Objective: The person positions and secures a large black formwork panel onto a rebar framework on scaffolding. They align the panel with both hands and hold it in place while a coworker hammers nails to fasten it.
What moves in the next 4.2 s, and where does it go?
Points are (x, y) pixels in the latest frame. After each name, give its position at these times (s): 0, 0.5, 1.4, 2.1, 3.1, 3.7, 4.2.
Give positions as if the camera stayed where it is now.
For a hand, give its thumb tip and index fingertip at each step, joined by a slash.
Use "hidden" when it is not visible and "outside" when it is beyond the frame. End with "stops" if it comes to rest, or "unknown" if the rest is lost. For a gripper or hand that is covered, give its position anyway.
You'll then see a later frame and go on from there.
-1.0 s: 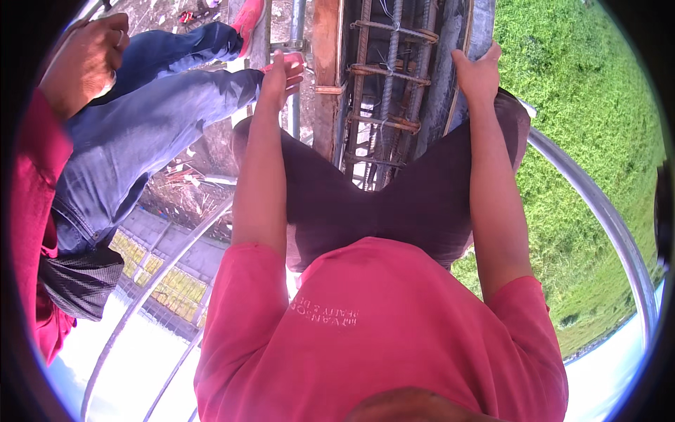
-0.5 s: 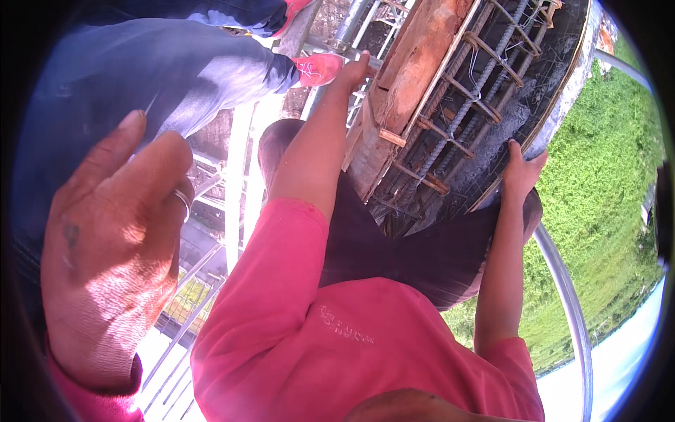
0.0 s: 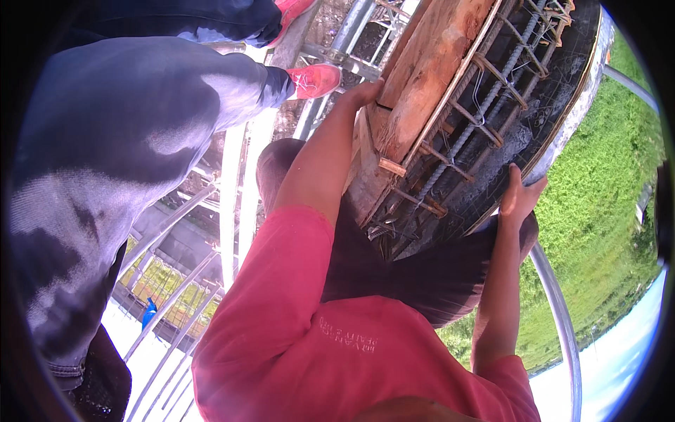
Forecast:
large black formwork panel: (548, 121) (545, 122) (554, 112) (569, 92) (556, 97) (565, 113) (560, 96)
left hand: (381, 80)/(374, 84) (376, 70)/(374, 87) (363, 42)/(357, 54) (361, 176)/(350, 153) (344, 31)/(346, 42) (356, 73)/(349, 78) (382, 54)/(373, 68)
right hand: (515, 164)/(539, 166) (514, 160)/(543, 166) (517, 158)/(547, 166) (520, 157)/(554, 167) (503, 151)/(528, 158) (513, 160)/(543, 169) (513, 150)/(543, 158)

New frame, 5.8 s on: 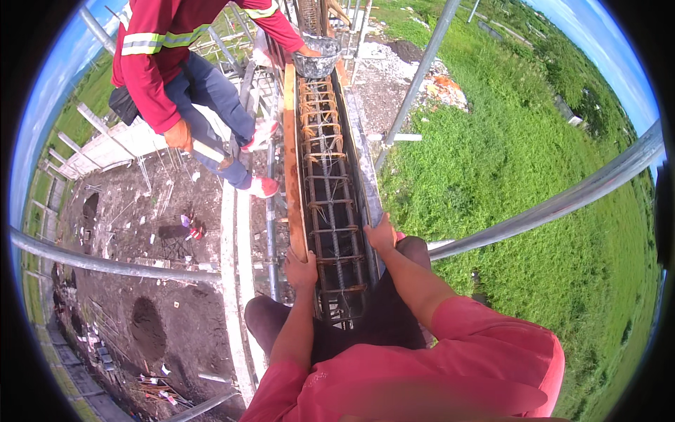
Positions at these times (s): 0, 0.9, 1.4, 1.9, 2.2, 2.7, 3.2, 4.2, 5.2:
right hand: (367, 227)/(388, 213) (362, 229)/(382, 217) (364, 229)/(383, 220) (364, 228)/(384, 217) (365, 228)/(383, 217) (365, 227)/(385, 215) (368, 225)/(392, 211) (372, 218)/(395, 202) (631, 151)/(646, 161)

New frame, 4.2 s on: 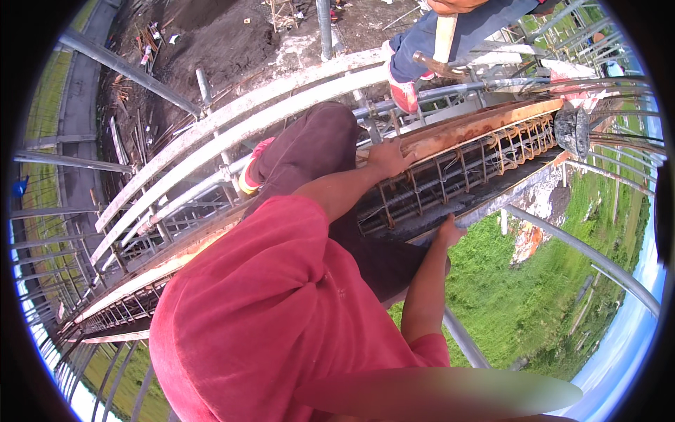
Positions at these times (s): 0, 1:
right hand: (450, 212)/(465, 231) outside

